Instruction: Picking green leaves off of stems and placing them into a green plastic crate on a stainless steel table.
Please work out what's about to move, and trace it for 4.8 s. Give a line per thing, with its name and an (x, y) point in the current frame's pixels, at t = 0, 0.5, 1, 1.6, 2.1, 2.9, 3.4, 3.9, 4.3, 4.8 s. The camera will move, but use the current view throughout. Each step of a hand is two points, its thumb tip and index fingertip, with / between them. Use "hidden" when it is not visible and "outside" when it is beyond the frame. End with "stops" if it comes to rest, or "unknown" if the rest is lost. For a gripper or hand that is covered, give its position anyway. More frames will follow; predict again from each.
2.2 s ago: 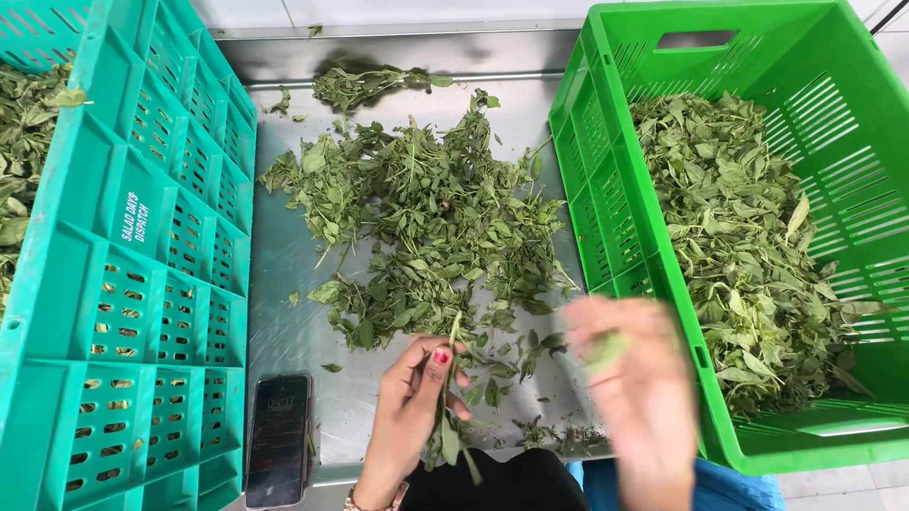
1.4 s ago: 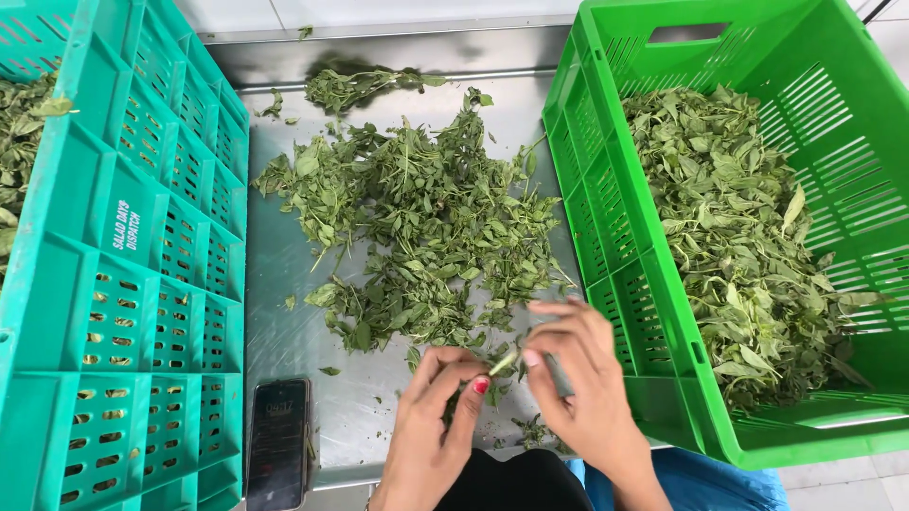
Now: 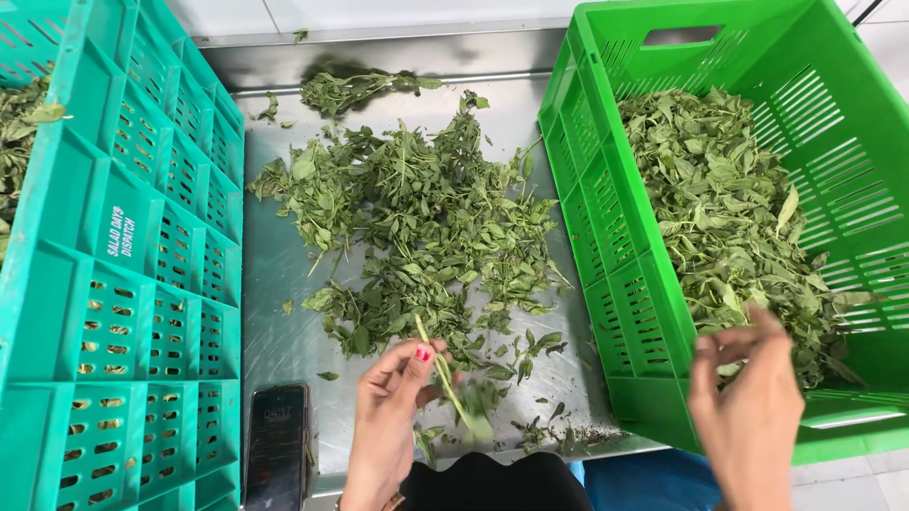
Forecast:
long herb stem: (443, 376) (471, 384) (442, 371) (450, 382) (460, 369) (442, 370) (454, 373) (447, 364) (513, 429) (513, 428)
single green leaf: hidden hidden hidden hidden hidden (512, 373) (597, 370) (575, 383) (547, 389) (534, 389)
left hand: (420, 354)/(438, 351) (460, 373)/(467, 369) (441, 368)/(441, 368) (427, 356)/(435, 351) (465, 376)/(474, 352) (434, 349)/(448, 344) (443, 359)/(461, 347) (484, 386)/(479, 388) (531, 427)/(537, 394) (518, 424)/(526, 390)
right hand: (706, 345)/(756, 310) (476, 397)/(481, 384) (589, 368)/(589, 370) (481, 442)/(488, 405) (483, 403)/(483, 380) (534, 352)/(529, 350) (617, 360)/(602, 331) (604, 366)/(590, 350) (546, 393)/(537, 368) (538, 384)/(526, 370)

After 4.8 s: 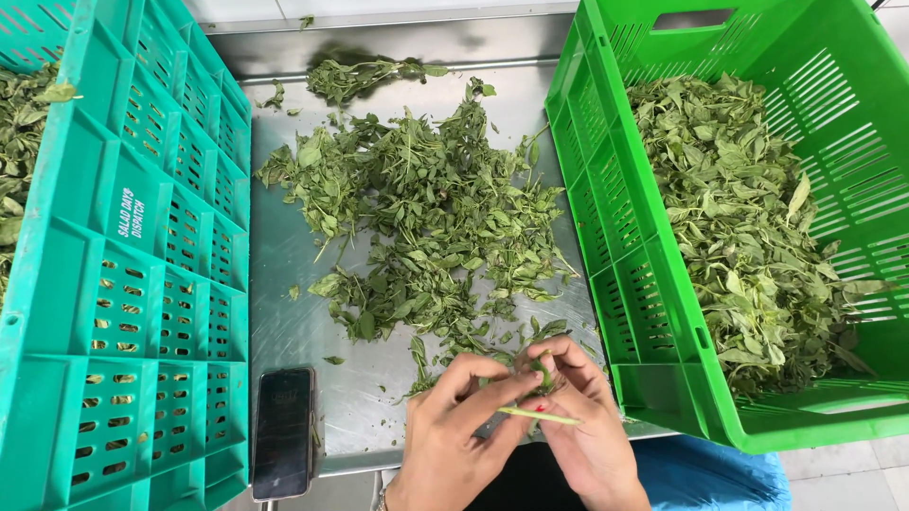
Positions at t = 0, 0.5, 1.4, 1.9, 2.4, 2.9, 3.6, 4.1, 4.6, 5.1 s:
long herb stem: (520, 413) (522, 413) (649, 417) (496, 338) (506, 361) (491, 368) (458, 362) (464, 365) (465, 362) (473, 357)
single green leaf: (541, 375) (533, 375) (830, 338) hidden hidden hidden hidden hidden hidden hidden
left hand: (525, 410)/(533, 375) (516, 405)/(518, 386) (628, 449)/(647, 419) (496, 338)/(524, 319) (506, 371)/(519, 354) (468, 390)/(484, 367) (442, 347)/(461, 333) (455, 362)/(472, 340) (478, 388)/(484, 355) (461, 394)/(466, 376)
right hand: (544, 370)/(533, 356) (539, 363)/(534, 361) (867, 353)/(891, 358) (513, 389)/(519, 365) (505, 395)/(505, 384) (491, 432)/(489, 415) (725, 340)/(725, 345) (496, 421)/(490, 401) (509, 414)/(494, 378) (489, 421)/(487, 412)

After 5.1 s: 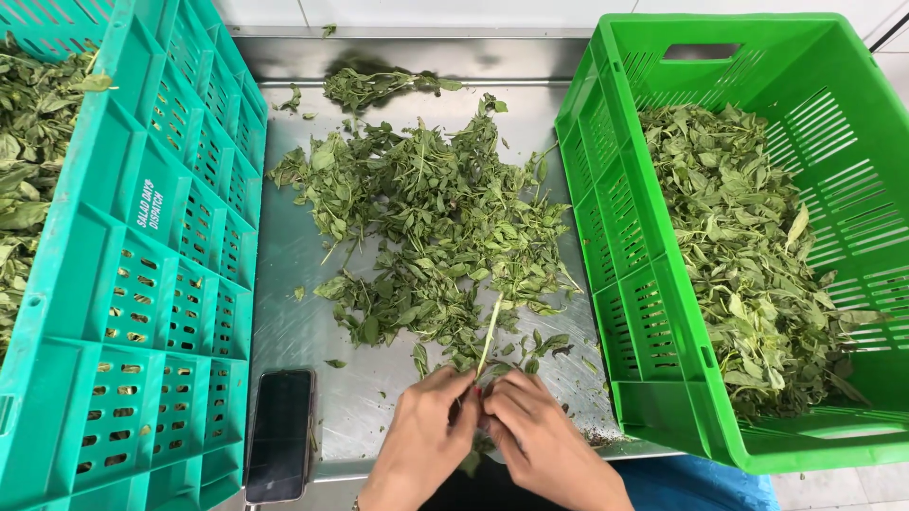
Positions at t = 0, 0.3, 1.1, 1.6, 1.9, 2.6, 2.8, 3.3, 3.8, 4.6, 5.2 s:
long herb stem: (481, 363) (502, 376) (492, 373) (417, 358) (430, 365) (441, 350) (450, 351) (471, 345) (460, 340) (380, 327) (411, 339)
left hand: (468, 399)/(473, 383) (460, 428)/(478, 383) (448, 409)/(467, 374) (424, 371)/(449, 358) (444, 379)/(467, 380) (445, 384)/(453, 371) (441, 392)/(445, 384) (447, 391)/(452, 373) (456, 368)/(460, 364) (388, 338)/(405, 334) (416, 346)/(434, 346)
right hand: (495, 428)/(493, 419) (480, 444)/(472, 413) (487, 422)/(483, 402) (817, 381)/(829, 349) (540, 383)/(524, 363) (484, 394)/(471, 383) (477, 406)/(468, 398) (472, 387)/(470, 396) (472, 380)/(473, 396) (660, 372)/(650, 371) (479, 434)/(496, 402)

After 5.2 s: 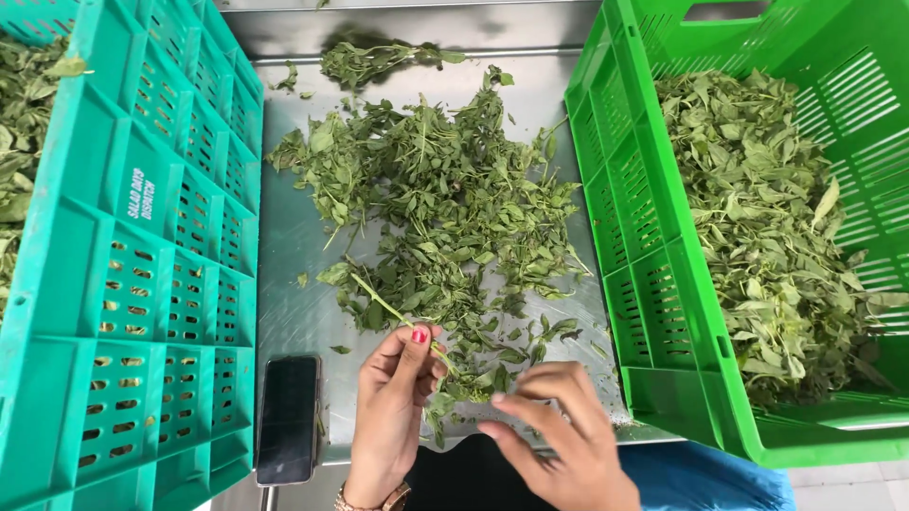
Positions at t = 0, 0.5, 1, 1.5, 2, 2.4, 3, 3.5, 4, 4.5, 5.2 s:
long herb stem: (412, 329) (403, 332) (322, 321) (408, 344) (407, 350) (411, 344) (388, 336) (447, 352) (468, 362) (438, 352) (456, 439)
left hand: (417, 336)/(437, 336) (420, 340)/(439, 342) (333, 326)/(348, 319) (442, 357)/(452, 354) (442, 360)/(455, 358) (425, 345)/(439, 345) (407, 348)/(423, 345) (460, 381)/(459, 365) (467, 384)/(477, 377) (473, 398)/(469, 386) (476, 396)/(495, 357)
right hand: (482, 426)/(499, 395) (484, 410)/(491, 402) (603, 485)/(611, 456) (491, 410)/(503, 384) (492, 411)/(493, 398) (517, 434)/(526, 424) (512, 395)/(495, 370) (490, 395)/(495, 378) (503, 376)/(486, 372) (507, 388)/(498, 361) (480, 395)/(479, 385)

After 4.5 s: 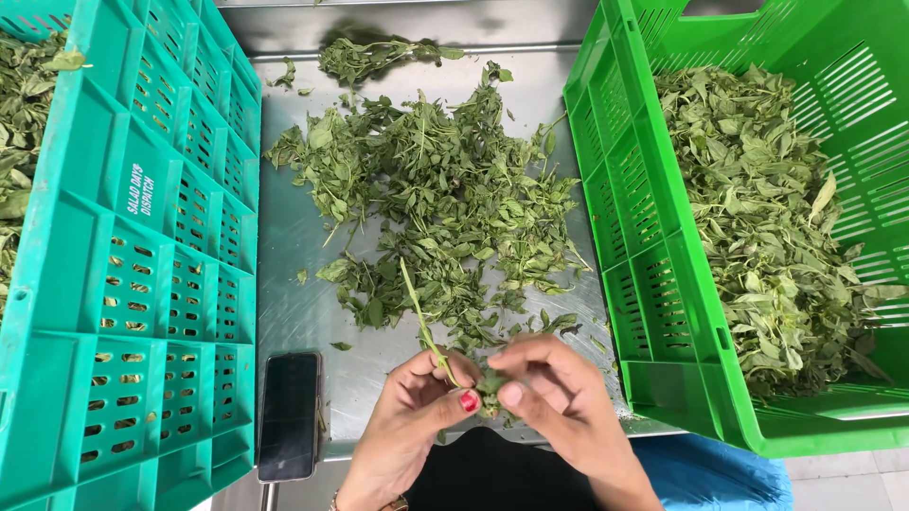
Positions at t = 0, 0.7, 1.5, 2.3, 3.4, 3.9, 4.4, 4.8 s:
long herb stem: (438, 355) (456, 441) (498, 408) (509, 397) hidden hidden hidden hidden
bunch of leafy herb sprigs: (423, 136) (423, 136) (423, 136) (423, 136) (423, 136) (424, 111) (482, 136) (486, 304)
left hand: (472, 400)/(468, 388) (476, 399)/(495, 360) (487, 412)/(492, 421) (496, 389)/(498, 396) (407, 188)/(415, 181) (431, 161)/(450, 134) (454, 126)/(468, 129) (484, 239)/(505, 248)
right hand: (506, 390)/(497, 363) (479, 397)/(478, 387) (511, 406)/(517, 403) (836, 355)/(870, 358) unknown

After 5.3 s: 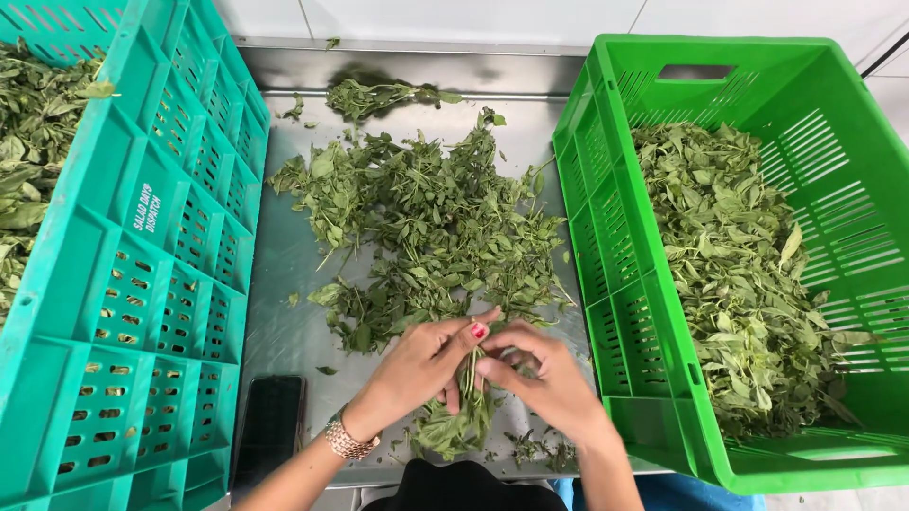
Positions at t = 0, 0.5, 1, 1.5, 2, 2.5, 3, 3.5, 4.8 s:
bunch of leafy herb sprigs: (457, 405) (439, 422) (475, 395) (476, 404) (430, 428) (448, 400) (461, 376) (425, 362) (440, 365)
small handful of green leaves: hidden hidden hidden hidden (520, 384) (550, 383) (692, 313) hidden hidden
left hand: (482, 329)/(499, 317) (476, 341)/(463, 362) (464, 333)/(470, 367) (468, 332)/(469, 339) (458, 347)/(463, 362) (451, 324)/(463, 341) (417, 302)/(432, 295) (384, 303)/(387, 297) (386, 307)/(388, 302)
right hand: (484, 365)/(482, 353) (477, 370)/(483, 373) (506, 351)/(493, 355) (469, 367)/(477, 365) (502, 343)/(503, 361) (559, 340)/(541, 342) (773, 322)/(780, 314) (611, 337)/(605, 325) (531, 423)/(521, 392)

